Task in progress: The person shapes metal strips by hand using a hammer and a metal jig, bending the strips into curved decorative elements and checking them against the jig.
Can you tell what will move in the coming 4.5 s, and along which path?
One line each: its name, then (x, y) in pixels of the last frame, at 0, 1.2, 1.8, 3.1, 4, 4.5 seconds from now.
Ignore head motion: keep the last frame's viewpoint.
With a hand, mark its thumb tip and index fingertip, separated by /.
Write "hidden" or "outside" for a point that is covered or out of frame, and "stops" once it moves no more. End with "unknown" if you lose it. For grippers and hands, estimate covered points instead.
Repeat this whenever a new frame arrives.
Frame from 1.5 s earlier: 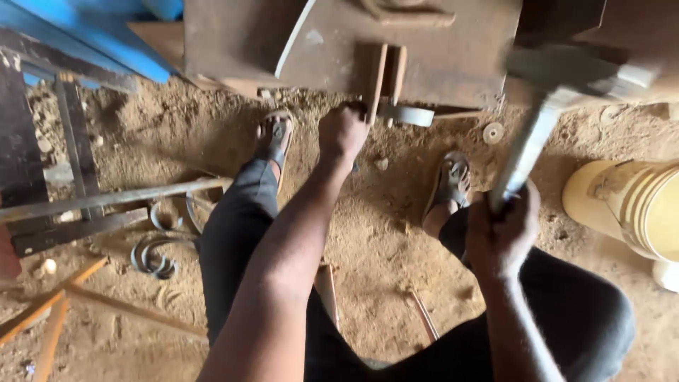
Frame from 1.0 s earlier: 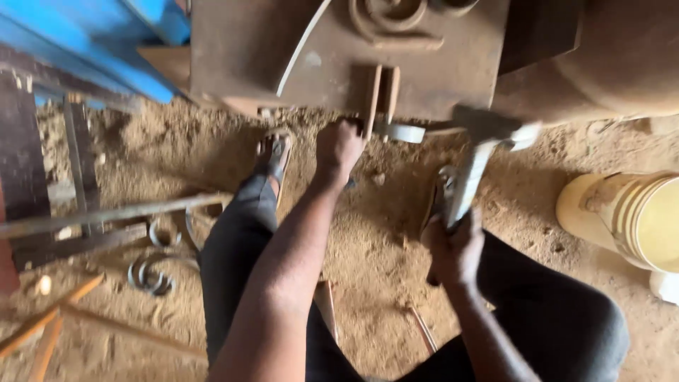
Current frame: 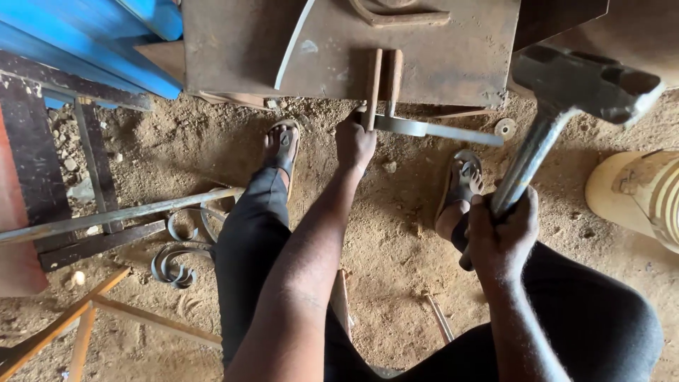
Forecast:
steel sledge hammer: (548, 125) (489, 127) (458, 98) (456, 87) stops
curled flat metal strip: (403, 126) (409, 127) (359, 147) outside outside outside
left hand: (371, 116)/(371, 108) (407, 120)/(415, 124) (355, 147)/(350, 154) (313, 62)/(315, 45) (315, 29)/(314, 26) (313, 24)/(309, 19)
right hand: (477, 200)/(497, 191) (452, 195)/(465, 178) (450, 156)/(470, 114) (489, 7)/outside (447, 22)/outside (443, 17)/outside

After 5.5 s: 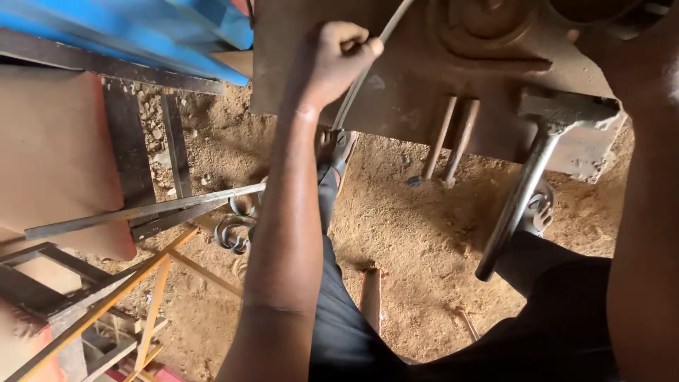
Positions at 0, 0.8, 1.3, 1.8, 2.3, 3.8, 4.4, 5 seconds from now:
steel sledge hammer: (539, 157) (539, 157) (539, 157) (539, 157) (539, 157) (539, 157) (614, 224) (588, 259)
curled flat metal strip: (398, 16) (388, 26) outside outside outside (452, 170) (460, 157) (460, 180)
left hand: (372, 45)/(365, 42) (369, 67)/(362, 56) (368, 82)/(358, 73) (366, 84)/(355, 81) (367, 75)/(357, 80) (395, 176)/(398, 171) (405, 158)/(403, 153) (412, 172)/(414, 166)
right hand: (579, 49)/(609, 17) (569, 46)/(595, 25) (559, 58)/outside (600, 31)/outside (598, 19)/outside (532, 190)/(526, 189) (581, 248)/(587, 233) (556, 290)/(575, 271)

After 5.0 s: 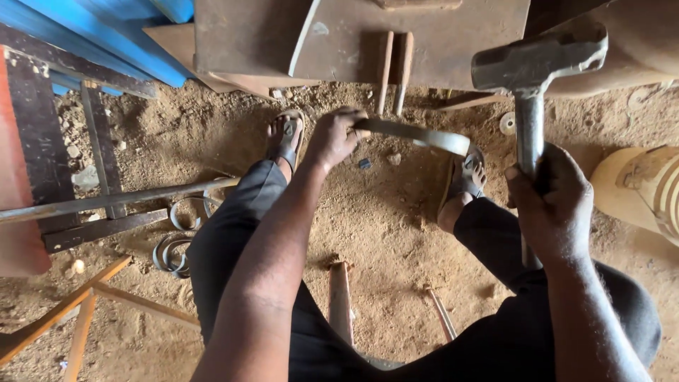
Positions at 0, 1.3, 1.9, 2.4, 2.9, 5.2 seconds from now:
steel sledge hammer: (529, 115) (498, 56) (495, 52) stops
curled flat metal strip: (412, 132) (413, 110) (428, 53) outside outside outside
left hand: (368, 131)/(369, 126) (363, 118)/(365, 116) (383, 68)/(376, 44) (312, 19)/(311, 7) (316, 20)/(319, 21) (316, 23)/(300, 14)
right hand: (513, 173)/(523, 153) (492, 100)/(505, 66) (470, 113)/(478, 75) outside outside unknown

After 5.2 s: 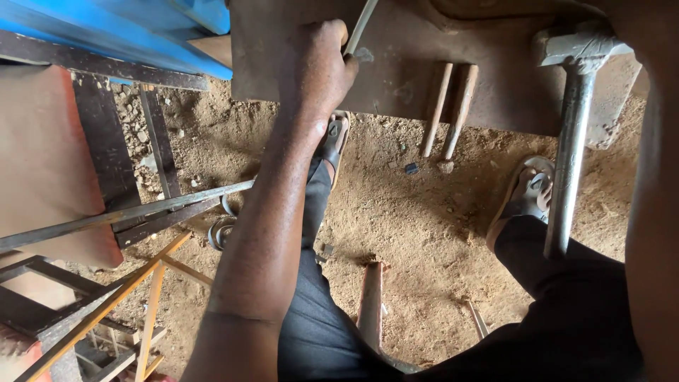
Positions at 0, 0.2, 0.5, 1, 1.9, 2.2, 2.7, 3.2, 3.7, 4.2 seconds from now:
steel sledge hammer: (575, 111) (575, 111) (575, 111) (575, 111) (575, 111) (575, 111) (575, 111) (575, 111) (555, 124) (564, 118)
curled flat metal strip: (366, 13) (377, 1) outside outside outside (379, 6) (379, 6) outside outside (474, 59)
left hand: (358, 56)/(341, 49) (359, 49)/(348, 39) (356, 63)/(348, 66) (356, 63)/(348, 68) (332, 116)/(321, 108) (307, 127)/(314, 116) (330, 66)/(331, 57) (364, 57)/(353, 52) outside (341, 113)/(334, 115)

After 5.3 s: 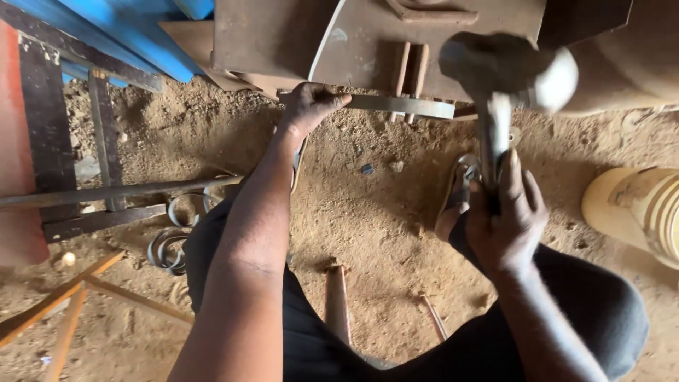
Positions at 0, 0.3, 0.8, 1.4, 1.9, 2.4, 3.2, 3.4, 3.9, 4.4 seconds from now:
steel sledge hammer: (495, 122) (462, 120) (486, 82) (489, 95) stops
curled flat metal strip: (395, 104) (392, 104) (373, 115) outside outside outside outside outside (346, 4) (343, 4)
left hand: (349, 101)/(337, 103) (340, 101)/(331, 97) (333, 129)/(317, 123) (350, 11)/(347, 4) outside (351, 6)/outside (354, 8)/outside (345, 17)/(329, 5) (343, 23)/outside (341, 25)/outside
right hand: (479, 183)/(507, 155) (466, 170)/(474, 149) (478, 123)/(499, 86) outside outside outside outside outside outside outside

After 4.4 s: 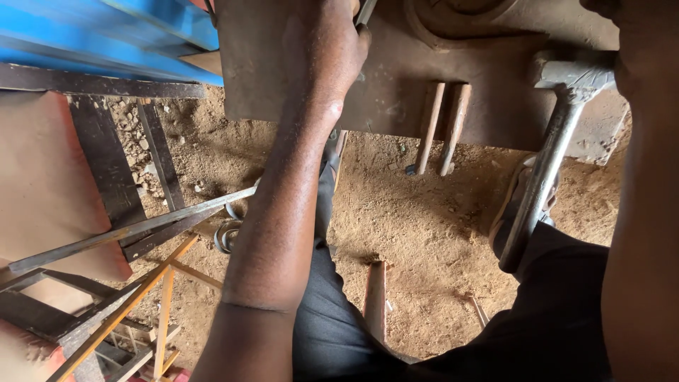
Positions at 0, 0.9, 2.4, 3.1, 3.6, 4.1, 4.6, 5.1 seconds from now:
curled flat metal strip: (367, 11) (366, 10) outside outside outside (346, 328) (371, 269) (416, 222)
left hand: (367, 29)/outside (365, 38)/(351, 10) (392, 11)/outside outside outside (363, 276)/(384, 248) (338, 239)/(345, 224) (392, 222)/(395, 212)
right hand: outside outside outside outside outside (589, 245)/(590, 227) (531, 271)/(531, 251) (442, 236)/(433, 214)

